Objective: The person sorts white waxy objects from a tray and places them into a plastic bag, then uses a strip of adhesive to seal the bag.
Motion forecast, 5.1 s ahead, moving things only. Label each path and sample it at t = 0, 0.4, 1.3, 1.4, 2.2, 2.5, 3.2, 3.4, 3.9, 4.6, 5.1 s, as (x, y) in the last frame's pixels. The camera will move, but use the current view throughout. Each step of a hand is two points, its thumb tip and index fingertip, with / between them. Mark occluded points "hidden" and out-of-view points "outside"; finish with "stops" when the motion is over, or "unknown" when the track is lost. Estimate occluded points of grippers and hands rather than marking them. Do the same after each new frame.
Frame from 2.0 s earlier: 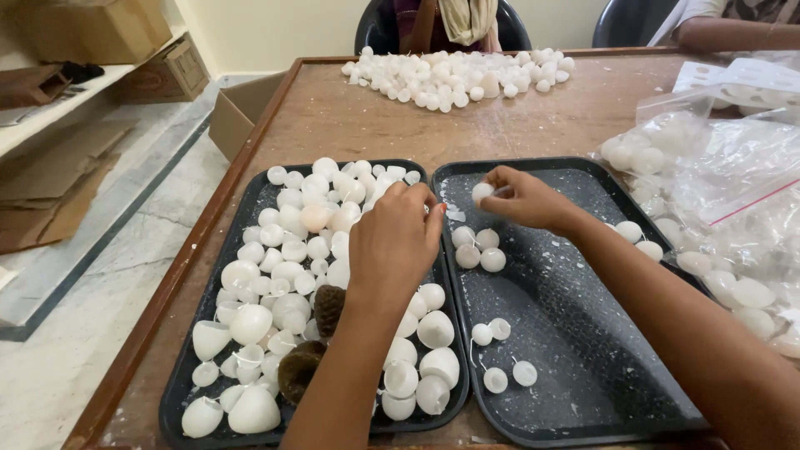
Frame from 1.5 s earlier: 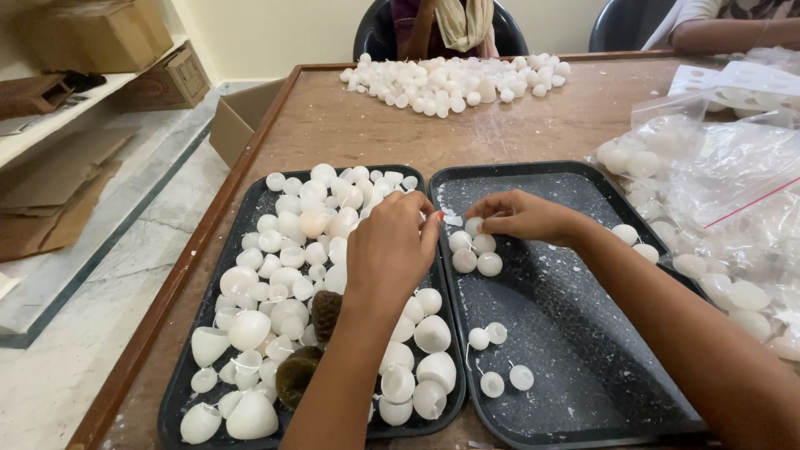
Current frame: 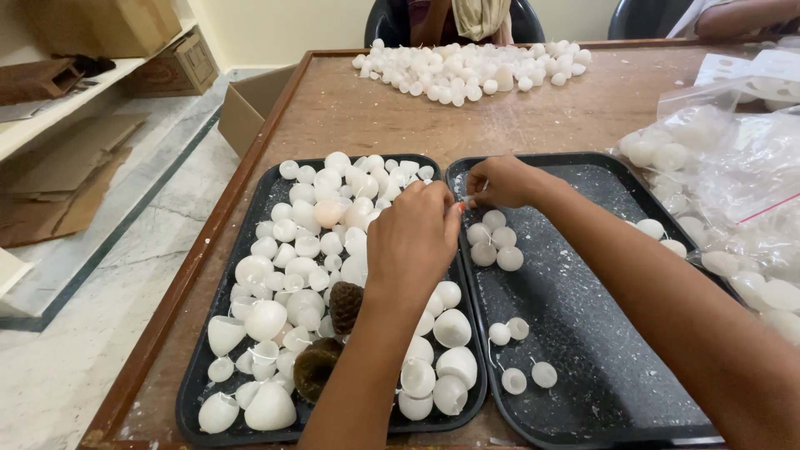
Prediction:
white wax dome: (446, 294) (446, 294) (446, 294) (446, 294) (446, 294) (466, 285) (550, 223) (588, 201) (576, 210) hidden hidden
white wax cone pieces: hidden hidden hidden hidden hidden (438, 284) (490, 243) (556, 218) (557, 217) (548, 210) (549, 212)
left hand: (460, 207)/(445, 210) (462, 207)/(447, 209) (449, 267)/(430, 239) (443, 303)/(430, 270) (413, 305)/(420, 279) (431, 302)/(446, 260) (491, 273)/(487, 226) (562, 241)/(556, 196) (554, 247)/(556, 197) (547, 220)/(539, 208) (550, 225)/(533, 207)
right hand: (474, 210)/(477, 201) (511, 221)/(510, 201) (525, 251)/(522, 235) (506, 273)/(499, 257) (501, 299)/(488, 285) (495, 310)/(475, 270) (554, 236)/(546, 210) (586, 211)/(590, 188) (588, 208)/(579, 194) (587, 227)/(568, 226) (591, 247)/(585, 211)

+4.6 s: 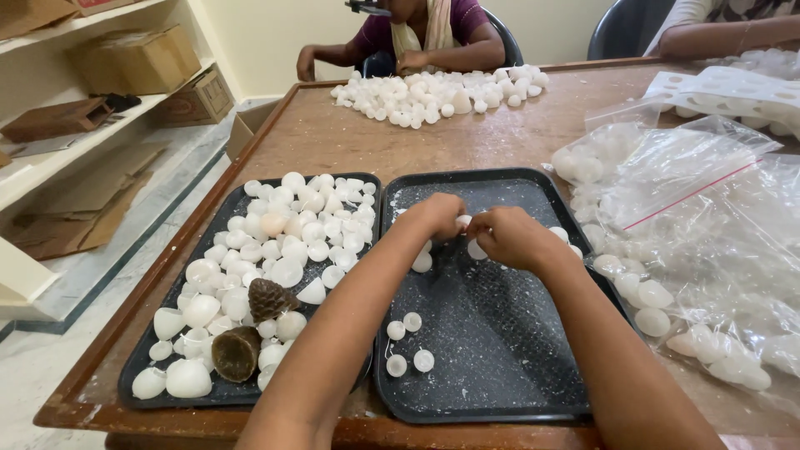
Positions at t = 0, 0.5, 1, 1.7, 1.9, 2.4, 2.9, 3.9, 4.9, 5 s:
white wax cone: hidden hidden hidden hidden hidden (438, 198) (485, 233) stops
white wax cone: hidden hidden hidden hidden hidden (435, 227) (456, 241) (504, 272) stops
left hand: (463, 230)/(459, 220) (468, 235)/(456, 219) (372, 227)/(378, 204) (332, 282)/(344, 252) (340, 267)/(345, 242) (451, 205)/(447, 189) (452, 230)/(462, 208) (497, 298)/(503, 258) (473, 275)/(470, 249) (481, 286)/(497, 254)
right hand: (482, 236)/(471, 235) (485, 254)/(480, 222) (478, 240)/(475, 221) (439, 247)/(435, 236) (437, 250)/(433, 237) (450, 217)/(434, 185) (497, 232)/(484, 222) (496, 240)/(490, 222) (501, 221)/(495, 214) (500, 221)/(495, 214)

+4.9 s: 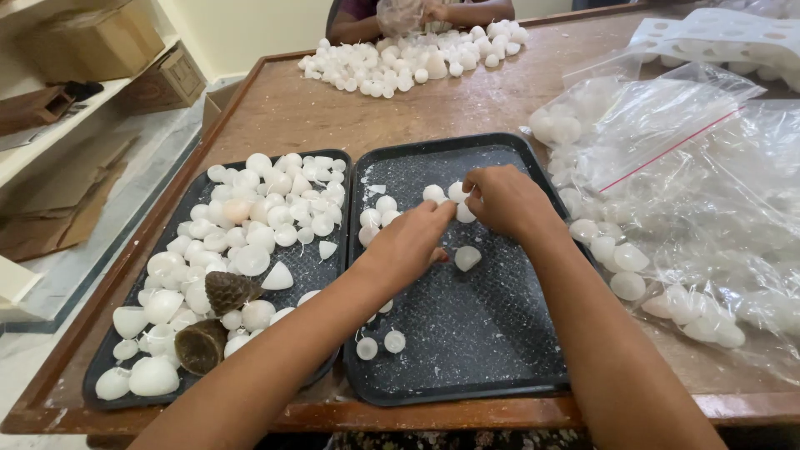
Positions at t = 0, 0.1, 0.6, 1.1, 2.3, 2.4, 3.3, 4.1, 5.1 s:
white wax cone: (468, 257) (470, 257) (457, 239) (447, 226) (451, 220) stops
small white wax candle: hidden hidden hidden hidden hidden hidden (303, 228) (166, 212) (129, 239)
left hand: (447, 256)/(443, 230) (456, 267)/(471, 233) (445, 237)/(450, 232) (440, 234)/(426, 225) (382, 209)/(374, 166) (343, 193)/(336, 158) (177, 200)/(179, 189) (152, 196)/(162, 186) (66, 228)/(115, 217)
right hand: (475, 198)/(469, 190) (475, 198)/(469, 190) (475, 195)/(469, 187) (474, 199)/(470, 184) (452, 235)/(453, 182) (450, 236)/(450, 179) (300, 241)/(298, 223) (261, 220)/(257, 207) (225, 249)/(213, 237)

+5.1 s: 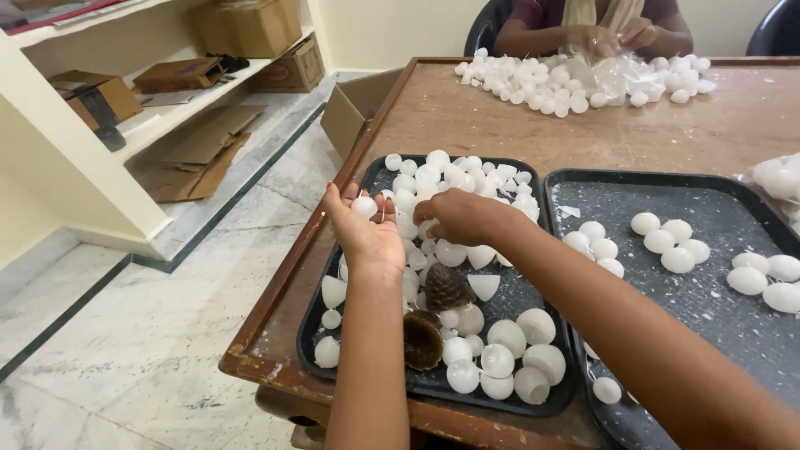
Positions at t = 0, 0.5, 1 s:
small white wax candle: (364, 207) (364, 213) (346, 224)
small white wax candle: (428, 229) (355, 199) (330, 211)
left hand: (326, 186)/(354, 184) (336, 189)/(354, 185) (311, 201)/(318, 198)
right hand: (431, 235)/(419, 221) (409, 168)/(415, 149) (383, 242)/(406, 221)

